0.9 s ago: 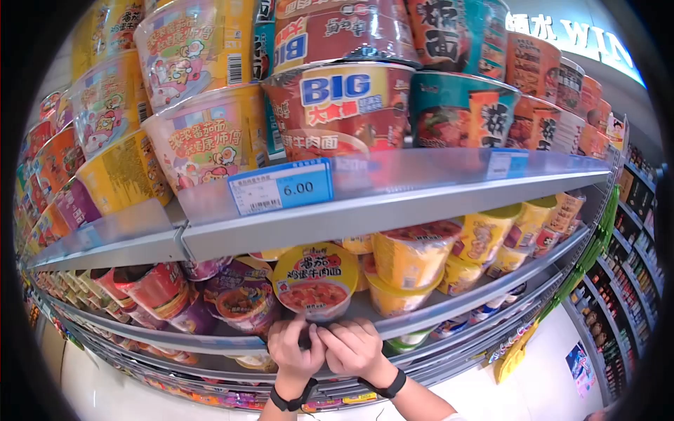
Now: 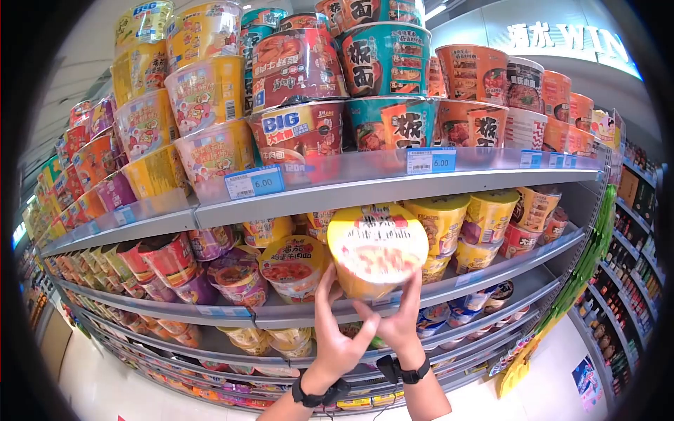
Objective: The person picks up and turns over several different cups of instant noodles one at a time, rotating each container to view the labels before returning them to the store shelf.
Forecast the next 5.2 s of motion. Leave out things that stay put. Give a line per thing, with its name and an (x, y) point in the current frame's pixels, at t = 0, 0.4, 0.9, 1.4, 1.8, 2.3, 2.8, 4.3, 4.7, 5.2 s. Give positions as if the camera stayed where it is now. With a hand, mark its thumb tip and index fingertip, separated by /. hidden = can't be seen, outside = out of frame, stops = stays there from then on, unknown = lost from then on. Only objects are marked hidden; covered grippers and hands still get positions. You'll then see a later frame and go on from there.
yellow tomato egg beef noodle cup: (376, 253) (387, 318) (398, 340) (416, 348) (426, 360) (422, 350) (426, 343) (414, 353) (430, 342) (458, 346)
left hand: (376, 318)/(329, 272) (401, 359)/(341, 317) (390, 359)/(355, 318) (387, 346)/(433, 333) (385, 356)/(406, 339) (402, 374)/(394, 332) (388, 361)/(411, 331) (401, 349)/(423, 339) (399, 355)/(421, 329) (456, 378)/(427, 331)
right hand: (356, 304)/(410, 257) (373, 353)/(394, 321) (405, 389)/(473, 341) (418, 389)/(479, 333) (423, 388)/(475, 355) (422, 377)/(479, 341) (449, 367)/(459, 366) (441, 375)/(456, 367) (445, 388)/(480, 341) (449, 379)/(468, 350)

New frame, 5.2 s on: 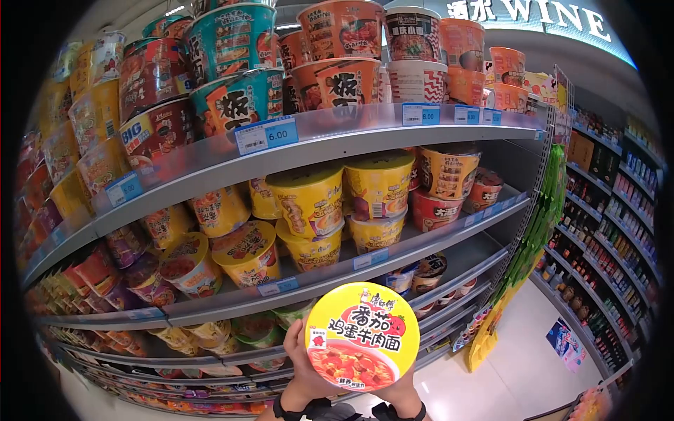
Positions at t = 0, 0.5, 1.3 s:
yellow tomato egg beef noodle cup: (361, 337) (239, 300) (223, 228)
left hand: (361, 374)/(302, 323) (280, 324)/(251, 300) (248, 252)/(183, 237)
right hand: (348, 376)/(368, 341) (329, 326)/(336, 301) (326, 300)/(329, 279)

